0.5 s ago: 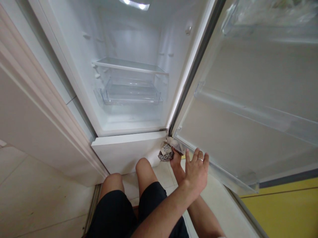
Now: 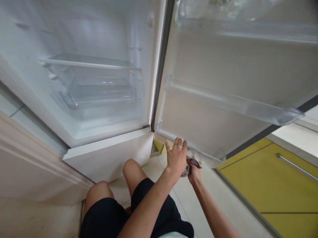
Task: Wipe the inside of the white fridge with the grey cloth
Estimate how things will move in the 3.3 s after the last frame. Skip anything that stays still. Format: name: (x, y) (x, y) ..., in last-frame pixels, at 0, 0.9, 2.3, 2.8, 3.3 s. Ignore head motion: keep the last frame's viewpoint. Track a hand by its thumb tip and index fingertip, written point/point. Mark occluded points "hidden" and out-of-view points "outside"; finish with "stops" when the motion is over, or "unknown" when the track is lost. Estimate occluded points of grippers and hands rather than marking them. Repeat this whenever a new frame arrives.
grey patterned cloth: hidden (196, 164) (181, 112) (169, 109) (201, 133)
left hand: (184, 152)/(186, 141) (173, 145)/(181, 136) (166, 144)/(168, 136) (165, 145)/(167, 136) (164, 145)/(166, 135)

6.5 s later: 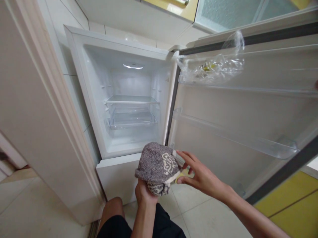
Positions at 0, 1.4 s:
grey patterned cloth: (158, 168) (169, 186)
right hand: (177, 177)/(175, 155) (173, 164)/(170, 164)

